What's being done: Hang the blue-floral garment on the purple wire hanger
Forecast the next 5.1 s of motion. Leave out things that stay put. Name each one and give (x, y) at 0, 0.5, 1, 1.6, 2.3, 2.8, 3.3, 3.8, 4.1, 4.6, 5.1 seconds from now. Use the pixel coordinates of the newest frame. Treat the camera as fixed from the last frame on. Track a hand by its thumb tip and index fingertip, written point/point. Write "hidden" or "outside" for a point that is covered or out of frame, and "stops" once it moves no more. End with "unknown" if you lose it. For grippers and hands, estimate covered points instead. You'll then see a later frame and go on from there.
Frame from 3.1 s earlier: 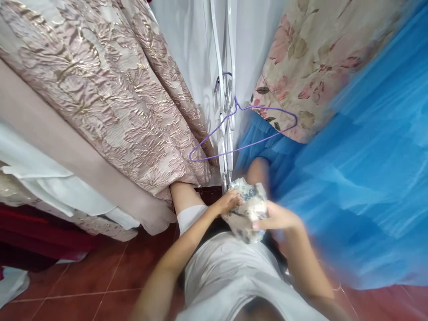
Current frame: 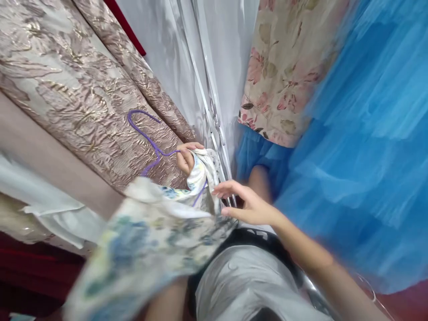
blue-floral white garment: (164, 227) (209, 184) (212, 181) (219, 178) (220, 178) (218, 177) (218, 183) (217, 182) (217, 181) (215, 174) (232, 183)
purple wire hanger: (167, 169) (189, 156) (207, 145) stops
right hand: (222, 215)/(216, 189) (235, 219)/(231, 217) (222, 197)/(223, 192) (223, 192)/(224, 197) (224, 193)/(225, 200) (216, 149)/(216, 156) (217, 155)/(218, 163) (216, 156)/(219, 164) (220, 160)/(224, 168) (225, 193)/(229, 200) (227, 207)/(228, 211)

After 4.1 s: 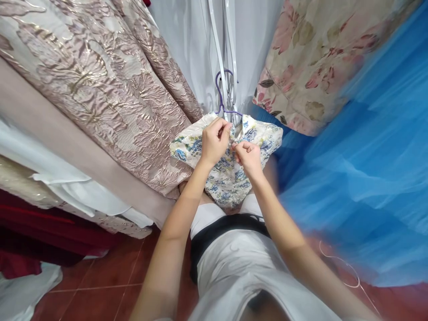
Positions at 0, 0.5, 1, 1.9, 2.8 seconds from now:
blue-floral white garment: (226, 165) (224, 158) (239, 168) (259, 182) (227, 157)
left hand: (230, 122)/(227, 134) (166, 113)/(171, 126) unknown
right hand: (232, 142)/(234, 152) (233, 179)/(236, 185) (232, 192)/(233, 196) (291, 152)/(292, 156) (249, 125)/(251, 126)

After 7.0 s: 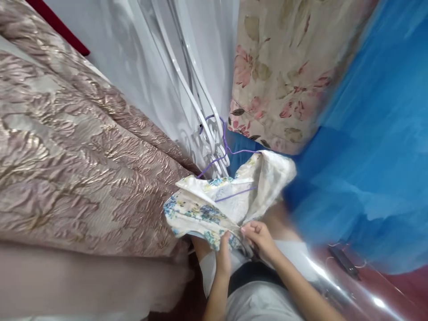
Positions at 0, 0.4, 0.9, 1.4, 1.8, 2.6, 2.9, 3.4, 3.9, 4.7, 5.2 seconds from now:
blue-floral white garment: (227, 203) (235, 199) (238, 201) (233, 202) (238, 203) (248, 211) (237, 196) (251, 189) (269, 208) (282, 250) (275, 231)
right hand: (240, 229)/(243, 235) (243, 230)/(249, 238) (251, 242)/(253, 246) (241, 195)/(244, 200) (237, 177)/(235, 181) (240, 189)/(246, 192) (246, 212)/(250, 214) (258, 216)/(262, 219) (255, 203)/(252, 210) (283, 227)/(276, 233) (301, 191)/(292, 191)

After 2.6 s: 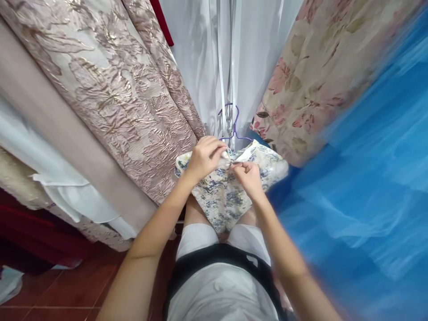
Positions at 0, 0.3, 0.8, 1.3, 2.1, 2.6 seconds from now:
blue-floral white garment: (229, 185) (228, 176) (244, 181) (254, 204) (245, 233) (248, 220)
left hand: (223, 147)/(224, 149) (179, 140)/(180, 141) (211, 185)/(214, 186) (264, 196)/(265, 200) (236, 222)/(240, 227) (203, 204)/(204, 205)
right hand: (231, 168)/(235, 174) (229, 190)/(232, 194) (239, 201)/(241, 206) (243, 196)/(238, 201) (252, 210)/(246, 217) (283, 194)/(278, 194)

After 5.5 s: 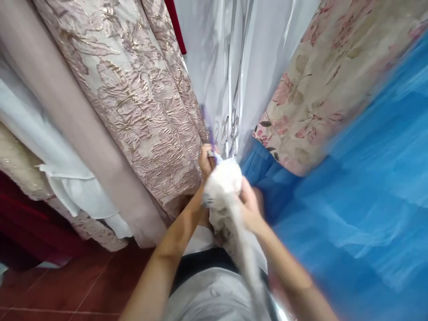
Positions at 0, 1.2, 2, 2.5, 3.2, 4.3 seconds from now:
blue-floral white garment: hidden (211, 188) (218, 183) (218, 178) (218, 181) (222, 185)

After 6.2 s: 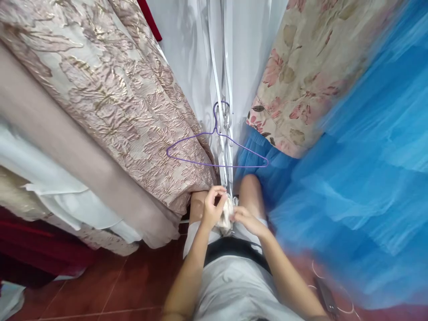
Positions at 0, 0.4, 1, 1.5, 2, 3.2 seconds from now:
blue-floral white garment: (226, 214) (257, 212) (232, 181) (222, 180) (222, 178) (213, 180)
left hand: (227, 197)/(226, 192) (238, 219)/(232, 223) (200, 185)/(198, 196) (166, 156)/(169, 155) (174, 141)/(180, 140) unknown

